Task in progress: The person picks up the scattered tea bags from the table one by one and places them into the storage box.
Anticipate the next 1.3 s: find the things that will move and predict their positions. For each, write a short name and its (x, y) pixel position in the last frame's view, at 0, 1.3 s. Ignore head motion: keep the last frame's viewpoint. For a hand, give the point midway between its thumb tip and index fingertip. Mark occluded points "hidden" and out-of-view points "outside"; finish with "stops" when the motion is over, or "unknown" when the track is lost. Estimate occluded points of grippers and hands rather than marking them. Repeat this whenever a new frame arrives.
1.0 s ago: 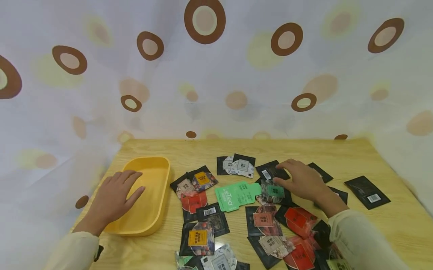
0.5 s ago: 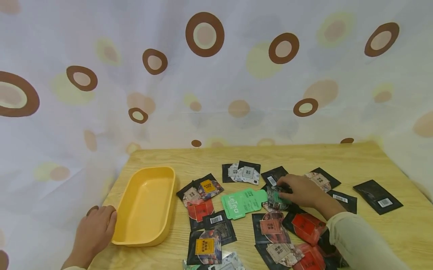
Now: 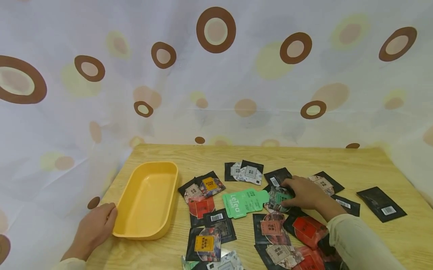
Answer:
black tea bag with green label: (279, 199) (247, 184)
right hand: (283, 194) (257, 173)

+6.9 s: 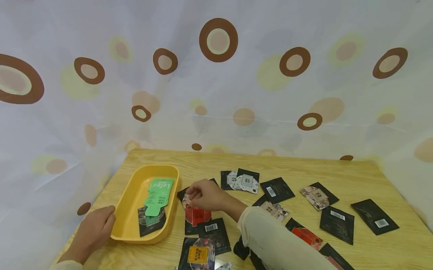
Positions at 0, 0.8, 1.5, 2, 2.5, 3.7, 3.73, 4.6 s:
black tea bag with barcode: (214, 235) (214, 236) (219, 230) (224, 215) (192, 189) (147, 222) stops
right hand: (195, 196) (221, 227) (226, 224) (235, 203) (203, 182) (197, 192) (200, 192) (212, 216)

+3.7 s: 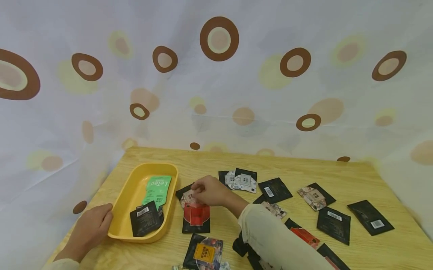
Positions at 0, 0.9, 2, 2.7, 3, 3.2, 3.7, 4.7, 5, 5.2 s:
red and black tea bag: (196, 218) (199, 218) (174, 199) (145, 202) stops
black tea bag with orange label: (204, 253) (204, 253) (204, 253) (204, 253) (204, 253) (204, 253) (209, 253) (208, 243) (191, 208) (177, 201)
right hand: (199, 192) (210, 216) (190, 192) (165, 196) (178, 193) (202, 202) (224, 238) (221, 230) (206, 203) (193, 195)

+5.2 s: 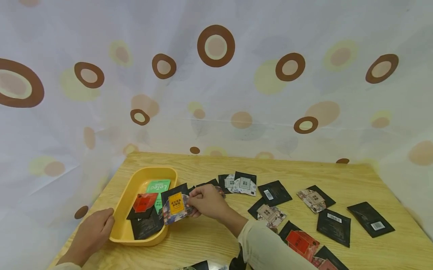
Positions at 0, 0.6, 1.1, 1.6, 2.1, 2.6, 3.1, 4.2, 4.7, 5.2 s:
black tea bag with orange label: (177, 204) (144, 220) (137, 223) stops
black tea bag with orange label: (211, 184) (211, 184) (211, 184) (211, 184) (208, 191) (207, 194) (192, 177) (146, 195) stops
right hand: (192, 198) (160, 212) (161, 206) (214, 185) (216, 187) (222, 190) (207, 174) (185, 182) (199, 202) (200, 199)

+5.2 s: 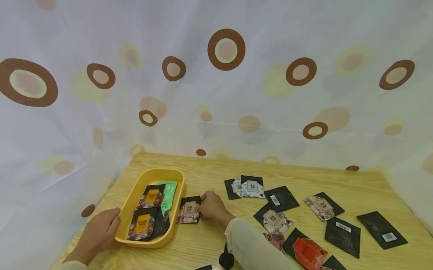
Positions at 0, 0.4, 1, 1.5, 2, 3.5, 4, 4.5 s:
black tea bag with beige label: (189, 210) (201, 194) (169, 200) (166, 209) stops
black tea bag with white label: hidden hidden hidden hidden hidden hidden (228, 264) (198, 221)
right hand: (205, 202) (215, 188) (185, 192) (182, 193) (183, 203) (209, 265) (233, 262) (203, 214)

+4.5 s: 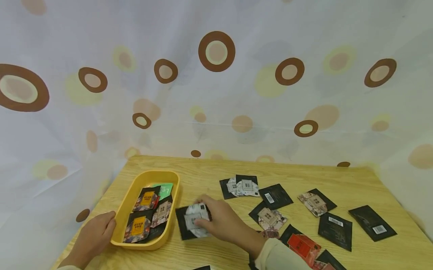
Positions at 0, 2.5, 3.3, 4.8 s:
black tea bag with white label: (194, 221) (155, 226) stops
black tea bag with green label: (202, 268) hidden (162, 202) (162, 200)

